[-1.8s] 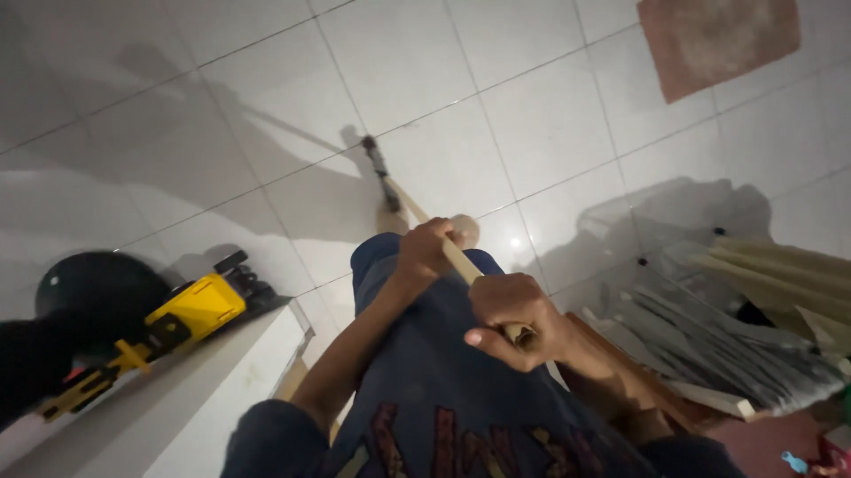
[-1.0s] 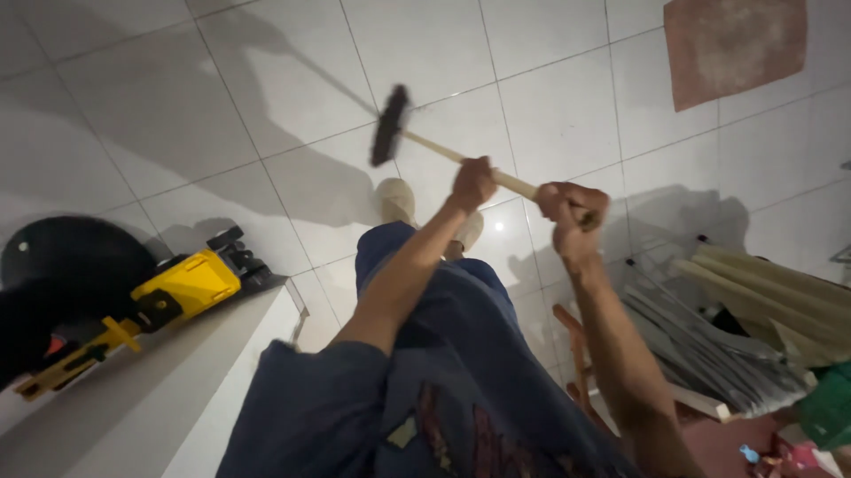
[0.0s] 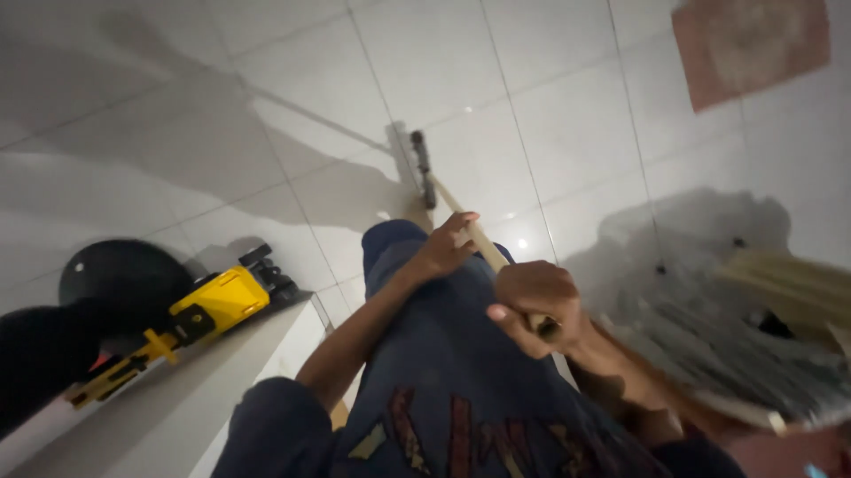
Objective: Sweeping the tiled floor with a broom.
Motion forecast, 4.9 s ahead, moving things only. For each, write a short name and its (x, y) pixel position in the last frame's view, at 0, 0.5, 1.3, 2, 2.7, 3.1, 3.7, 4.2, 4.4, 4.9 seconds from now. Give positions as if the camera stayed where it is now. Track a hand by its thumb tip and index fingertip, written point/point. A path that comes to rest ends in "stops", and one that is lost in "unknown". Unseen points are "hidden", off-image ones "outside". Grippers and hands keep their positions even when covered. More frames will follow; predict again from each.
broom with cream handle and black bristles: (455, 207) (454, 187) (542, 209) (291, 135) (294, 93) (351, 65) (367, 59) (212, 24) outside outside
left hand: (478, 242)/(477, 215) (510, 206)/(498, 177) (547, 220)/(560, 211) (382, 156)/(365, 162) (361, 130)/(353, 124) (386, 114)/(383, 114) (405, 96)/(396, 79) (307, 72)/(290, 69) (263, 38)/(244, 35) outside
right hand: (490, 300)/(528, 320) (544, 209)/(538, 227) (510, 299)/(525, 294) (325, 200)/(363, 209) (341, 122)/(344, 138) (308, 113)/(320, 124) (241, 91)/(251, 94) (205, 69)/(239, 85) (194, 21)/(231, 48) outside

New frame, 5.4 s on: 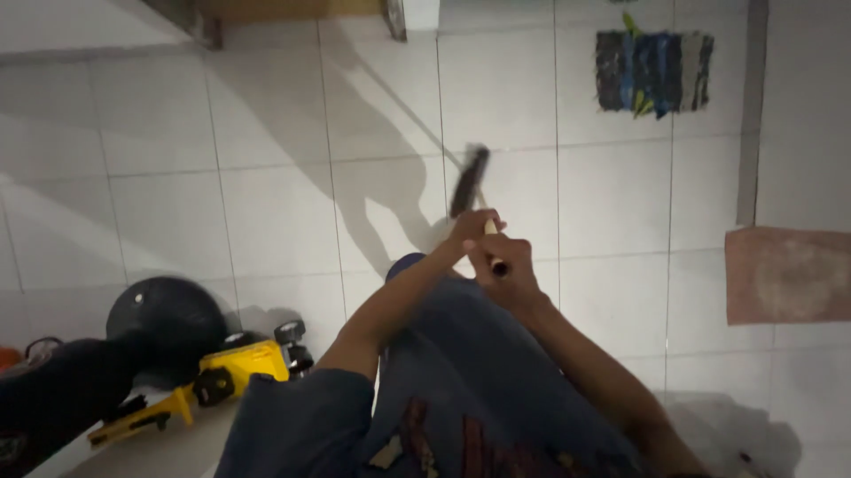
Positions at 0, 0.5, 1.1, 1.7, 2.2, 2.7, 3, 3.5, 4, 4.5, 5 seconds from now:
broom with cream handle and black bristles: (487, 219) (543, 216) (471, 155) (312, 62) outside outside outside (342, 3) (393, 38) (320, 48) outside
left hand: (501, 218)/(499, 226) (539, 234)/(544, 234) (491, 189)/(496, 184) (364, 121)/(365, 116) (328, 65)/(330, 61) (370, 88)/(369, 90) (327, 65)/(331, 61) (389, 85)/(395, 83) (436, 118)/(438, 116) (389, 125)/(391, 128) (346, 67)/(331, 67)
right hand: (469, 244)/(479, 259) (496, 255)/(500, 260) (488, 222)/(493, 246) (306, 82)/(313, 104) (262, 14)/(269, 31) outside/(312, 3) outside outside/(356, 9) outside/(342, 13) (246, 24)/(268, 30) outside

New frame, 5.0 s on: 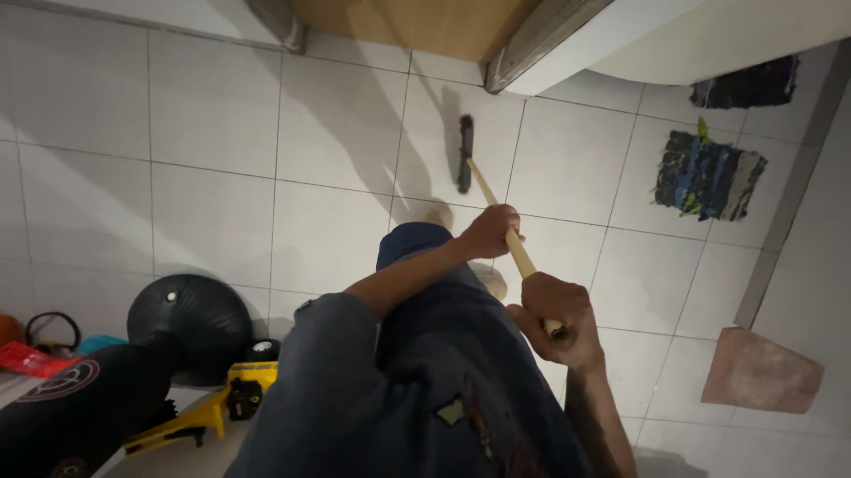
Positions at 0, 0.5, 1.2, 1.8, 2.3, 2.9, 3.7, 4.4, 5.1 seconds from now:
broom with cream handle and black bristles: (489, 198) (516, 194) (547, 235) (557, 227) (334, 233) (294, 145) (352, 216) (273, 210) (520, 226)
left hand: (524, 243)/(511, 239) (543, 227)/(553, 221) (561, 278)/(572, 280) (577, 254)/(576, 254) (399, 246)/(391, 246) (370, 163)/(370, 147) (430, 237)/(416, 235) (350, 247)/(349, 238) (537, 257)/(526, 255)
right hand: (509, 305)/(539, 324) (589, 264)/(581, 285) (649, 335)/(626, 344) (680, 321)/(676, 343) (404, 309)/(408, 315) (361, 174)/(362, 185) (334, 284)/(342, 298) (319, 318)/(339, 331) (510, 301)/(526, 320)

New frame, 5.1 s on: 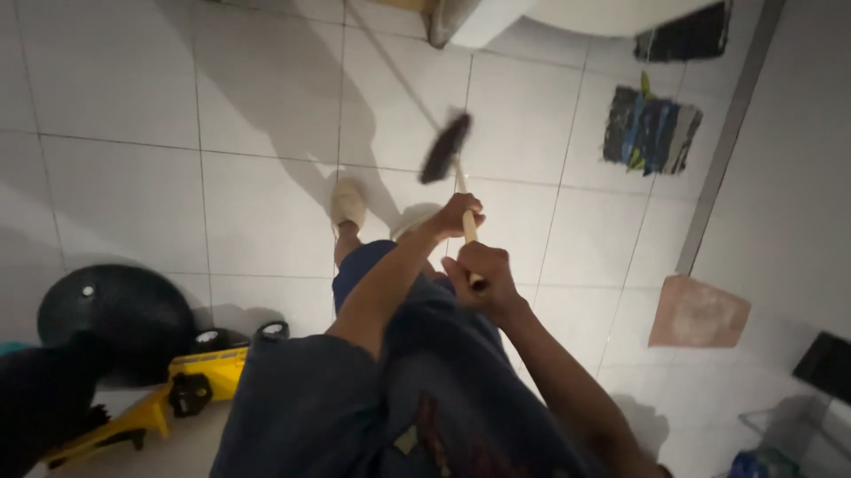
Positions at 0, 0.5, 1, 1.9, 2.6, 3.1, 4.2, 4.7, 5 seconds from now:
broom with cream handle and black bristles: (461, 185) (558, 257) (572, 194) (653, 247) (647, 47) (661, 132) (692, 102) (704, 127) (721, 97)
left hand: (485, 221)/(474, 220) (537, 258)/(537, 251) (535, 204)/(526, 187) (601, 271)/(603, 259) (577, 114)/(588, 105) (600, 167)/(598, 163) (625, 148)/(640, 136) (640, 138)/(638, 150) (657, 126)/(651, 126)
right hand: (450, 260)/(468, 279) (541, 313)/(559, 315) (623, 274)/(619, 293) (696, 276)/(678, 306) (707, 113)/(679, 123) (705, 64)/(700, 61) (757, 120)/(730, 127) (772, 22)/(746, 61) (799, 74)/(771, 89)

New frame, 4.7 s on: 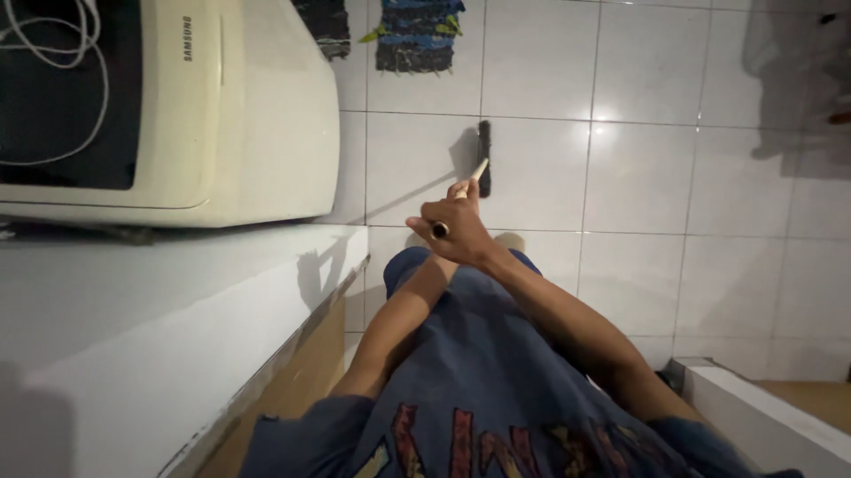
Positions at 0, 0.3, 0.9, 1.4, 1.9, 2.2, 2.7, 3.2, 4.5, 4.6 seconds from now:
broom with cream handle and black bristles: (472, 179) (446, 174) (439, 118) (552, 48) outside (533, 34) (612, 45) outside outside outside
left hand: (470, 194)/(478, 183) (458, 180)/(454, 172) (485, 137)/(458, 122) (562, 78)/(555, 79) (569, 49)/(561, 43) (539, 80)/(524, 73) (633, 85)/(615, 88) (637, 33)/outside outside outside
right hand: (409, 221)/(439, 230) (458, 211)/(467, 217) (510, 126)/(503, 138) (588, 10)/(592, 35) (559, 15)/(578, 37) (596, 19)/(596, 37) (677, 20)/(692, 44) outside outside outside

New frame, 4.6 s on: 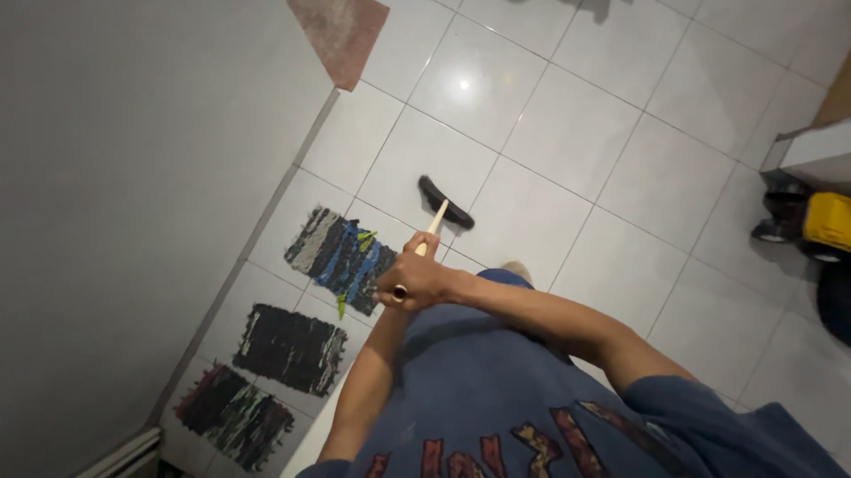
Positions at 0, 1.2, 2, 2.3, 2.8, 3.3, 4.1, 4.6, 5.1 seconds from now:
broom with cream handle and black bristles: (432, 227) (389, 159) (441, 61) (439, 37) outside outside outside outside outside
left hand: (438, 246)/(430, 234) (410, 183)/(401, 192) (460, 95)/(451, 103) (454, 74)/(437, 68) (391, 49)/(375, 58) (369, 60)/(358, 65) outside outside outside
right hand: (380, 301)/(393, 299) (396, 215)/(416, 215) (430, 106)/(438, 111) (410, 84)/(424, 90) outside outside outside outside outside

